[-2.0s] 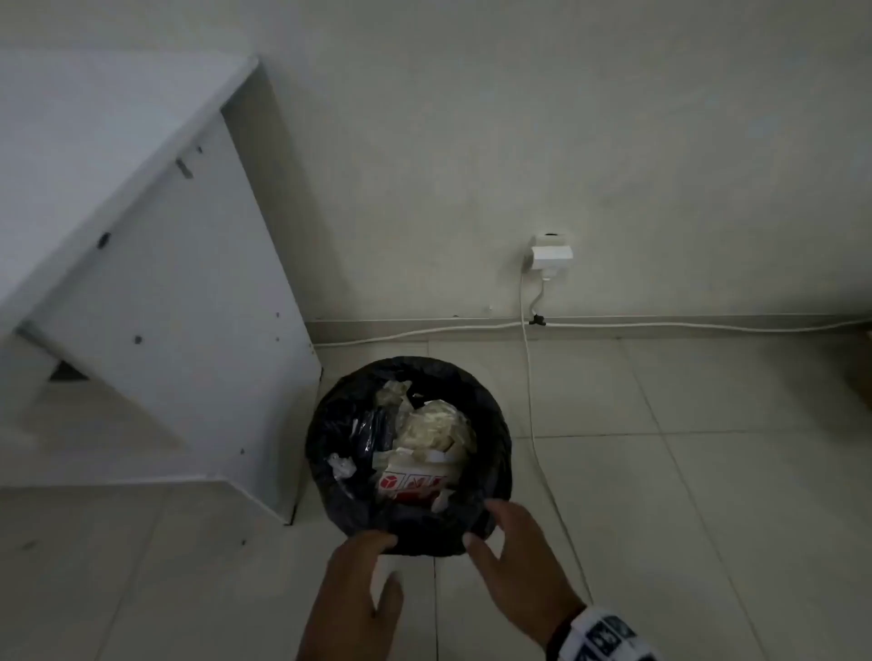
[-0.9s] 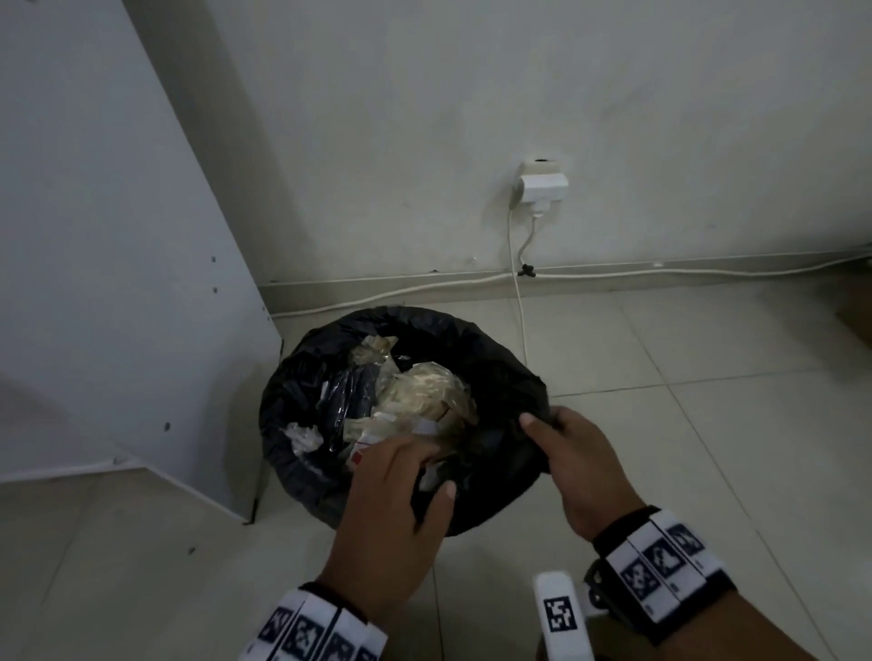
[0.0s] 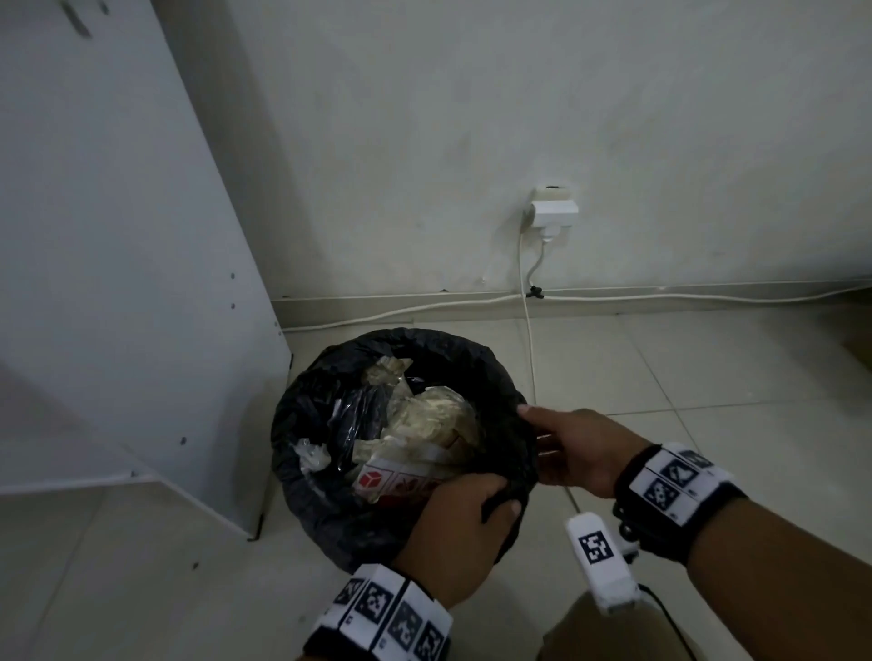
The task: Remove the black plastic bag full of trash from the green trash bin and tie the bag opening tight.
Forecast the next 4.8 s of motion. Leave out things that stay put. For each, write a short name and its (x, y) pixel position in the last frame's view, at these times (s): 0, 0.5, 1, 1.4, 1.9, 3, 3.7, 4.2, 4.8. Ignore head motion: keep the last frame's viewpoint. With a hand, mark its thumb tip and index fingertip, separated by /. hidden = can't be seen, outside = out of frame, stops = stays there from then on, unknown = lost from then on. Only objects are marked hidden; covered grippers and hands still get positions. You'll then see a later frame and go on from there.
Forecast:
black plastic trash bag with red drawstring: (405, 443) (429, 439) (403, 464) (406, 448) (410, 472) (428, 482) (421, 481) (423, 468) (442, 410)
left hand: (518, 496)/(512, 519) (463, 461)/(472, 451) (396, 398)/(429, 412) (439, 432)/(429, 463) (344, 386)/(345, 345) (344, 423)/(351, 431) (304, 425)/(320, 439) (304, 462)/(302, 498) (243, 365)/(244, 354)
right hand: (517, 412)/(520, 438) (554, 360)/(541, 362) (408, 407)/(400, 379) (428, 341)/(427, 384) (345, 368)/(336, 371) (444, 396)/(448, 402) (413, 382)/(426, 368) (374, 308)/(383, 313) (313, 486)/(328, 432)

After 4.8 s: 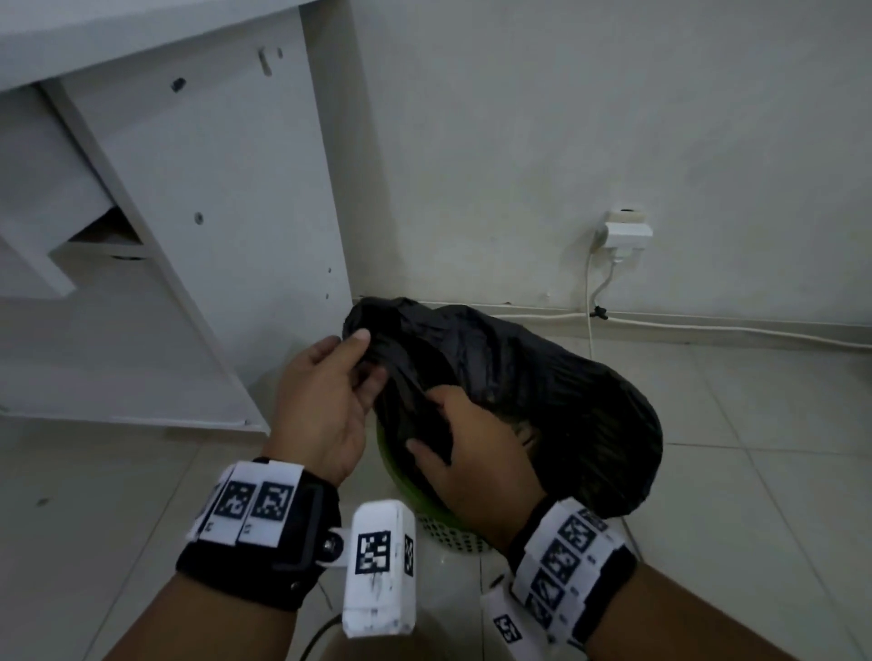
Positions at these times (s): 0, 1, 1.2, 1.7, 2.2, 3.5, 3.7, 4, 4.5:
black plastic trash bag with red drawstring: (511, 402) (506, 407) (491, 420) (490, 424) (529, 438) (523, 410) (510, 402) (513, 437) (506, 462)
left hand: (359, 334)/(356, 328) (415, 344)/(400, 368) (428, 376)/(414, 324) (400, 350)/(397, 365) (555, 369)/(555, 342) (582, 407)/(533, 446) (560, 430)/(489, 459) (531, 352)/(535, 383) (530, 381)/(546, 377)
right hand: (404, 443)/(418, 401) (468, 449)/(480, 420) (512, 393)/(511, 395) (585, 402)/(583, 388) (589, 353)/(557, 329) (598, 355)/(551, 368) (591, 348)/(569, 340) (559, 351)/(559, 337) (567, 415)/(533, 395)

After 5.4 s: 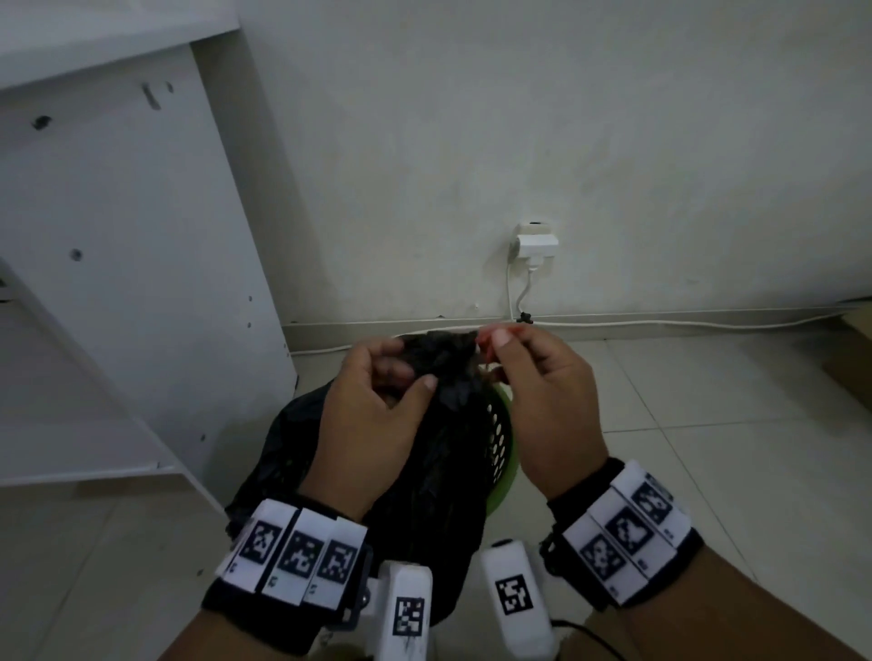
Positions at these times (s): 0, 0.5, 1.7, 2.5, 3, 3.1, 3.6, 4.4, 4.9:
black plastic trash bag with red drawstring: (416, 470) (415, 470) (408, 472) (422, 463) (428, 478) (424, 480) (404, 441) (378, 426) (386, 417)
left hand: (428, 375)/(405, 344) (470, 325)/(475, 360) (430, 420)/(435, 439) (427, 418)/(418, 432) (442, 442)/(429, 449) (437, 443)/(420, 452) (325, 396)/(304, 387) (260, 386)/(256, 369) (263, 390)/(274, 403)
right hand: (502, 336)/(480, 339) (509, 253)/(487, 257) (444, 417)/(444, 411) (480, 419)/(466, 388) (447, 432)/(480, 435) (452, 424)/(482, 427) (475, 361)/(504, 379) (296, 413)/(291, 391) (277, 415)/(278, 394)

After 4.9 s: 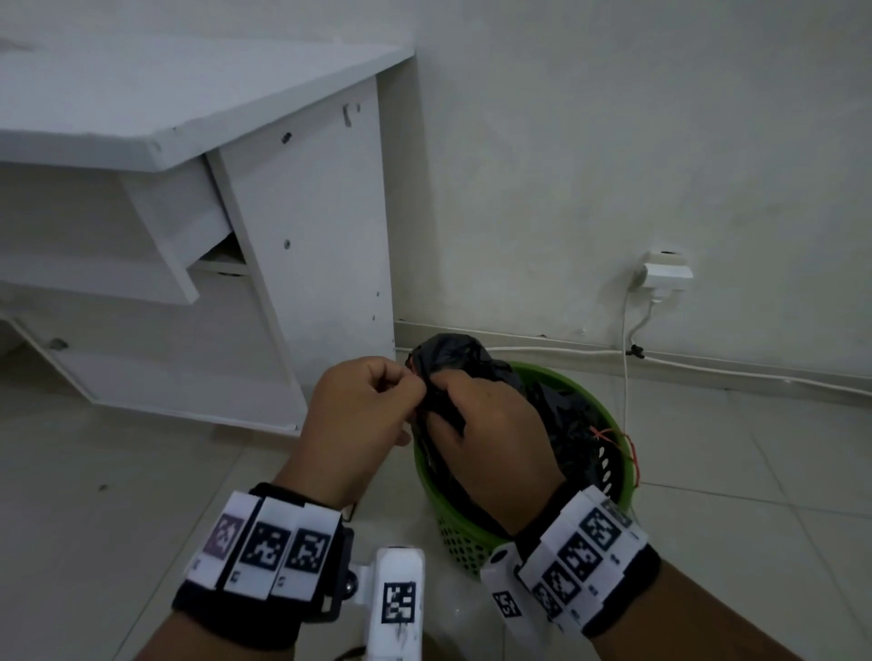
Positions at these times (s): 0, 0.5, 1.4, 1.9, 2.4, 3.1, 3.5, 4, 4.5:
black plastic trash bag with red drawstring: (525, 429) (518, 431) (496, 463) (504, 468) (500, 465) (513, 469) (514, 460) (523, 464) (542, 442)
left hand: (416, 381)/(424, 395) (403, 358)/(416, 358) (384, 342)/(392, 335) (444, 424)/(414, 445) (440, 408)/(412, 412) (500, 449)/(487, 466) (471, 415)/(456, 436) (468, 430)/(445, 457) (503, 370)/(510, 393)
right hand: (427, 407)/(425, 388) (430, 390)/(422, 367) (449, 398)/(459, 411) (501, 451)/(514, 442) (503, 454)/(515, 455) (510, 468)/(513, 465) (543, 458)/(551, 407) (577, 444)/(579, 477) (482, 475)/(489, 481)

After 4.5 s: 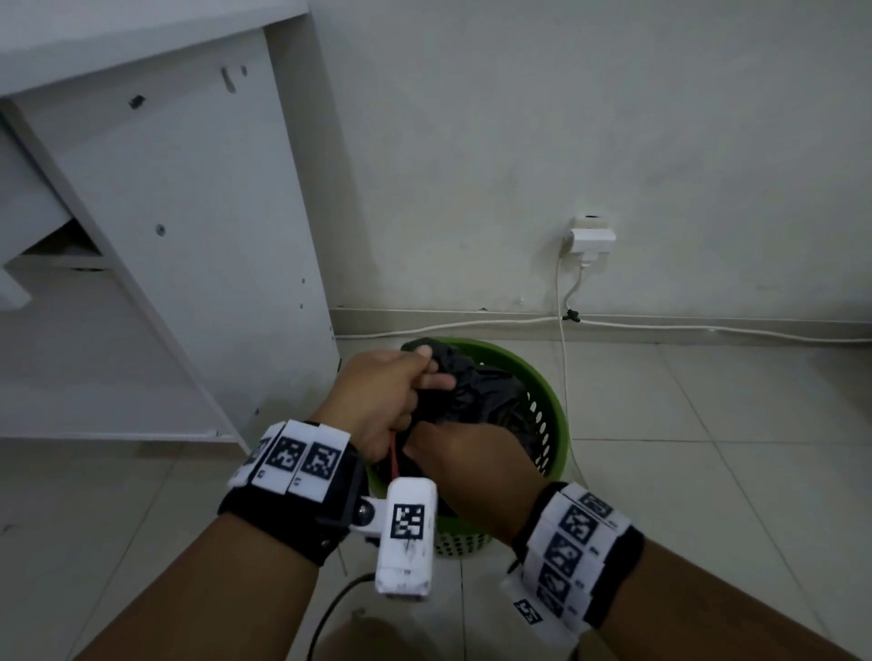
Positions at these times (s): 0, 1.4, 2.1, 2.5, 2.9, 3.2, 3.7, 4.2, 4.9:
black plastic trash bag with red drawstring: (470, 416) (456, 445) (463, 444) (457, 447) (455, 439) (464, 440) (455, 443) (436, 457) (442, 453)
left hand: (425, 347)/(434, 370) (451, 365)/(450, 382) (460, 353)/(452, 368) (455, 388)/(422, 390) (405, 409)/(383, 424) (425, 416)/(404, 425) (421, 395)/(435, 392) (438, 388)/(444, 383) (438, 392)/(461, 408)
right hand: (410, 457)/(422, 461) (453, 352)/(461, 340) (495, 341)/(480, 366) (521, 334)/(536, 362) (535, 379)/(547, 391) (545, 374)/(547, 406) (471, 350)/(449, 350) (444, 435)/(445, 407) (444, 398)/(456, 383)

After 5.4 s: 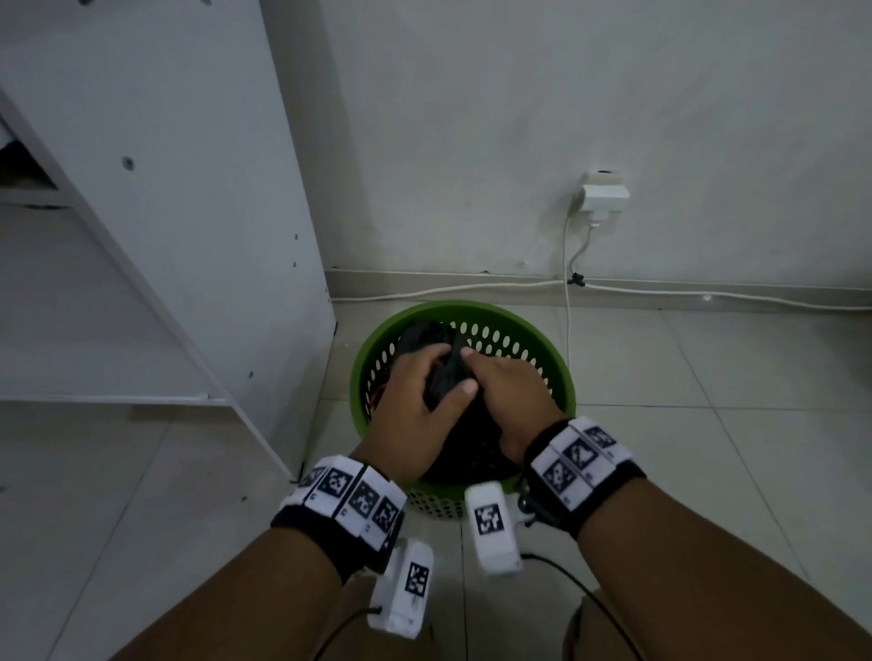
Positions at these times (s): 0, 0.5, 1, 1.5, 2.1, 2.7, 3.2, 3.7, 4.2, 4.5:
black plastic trash bag with red drawstring: (461, 416) (455, 417) (464, 420) (463, 420) (453, 433) (432, 423) (426, 428) (416, 427) (425, 423) (439, 403)
left hand: (471, 380)/(454, 352) (451, 355)/(450, 358) (467, 396)/(453, 348) (462, 372)/(451, 394) (447, 382)/(447, 373) (416, 364)/(441, 396) (404, 381)/(400, 401) (414, 509)/(340, 400) (416, 525)/(347, 404) (422, 518)/(348, 407)
right hand: (462, 348)/(451, 381) (449, 399)/(465, 370) (467, 347)/(467, 378) (478, 358)/(480, 358) (442, 426)/(447, 361) (440, 379)/(435, 383) (417, 386)/(427, 379) (413, 376)/(419, 387) (442, 348)/(440, 372) (473, 287)/(463, 308)

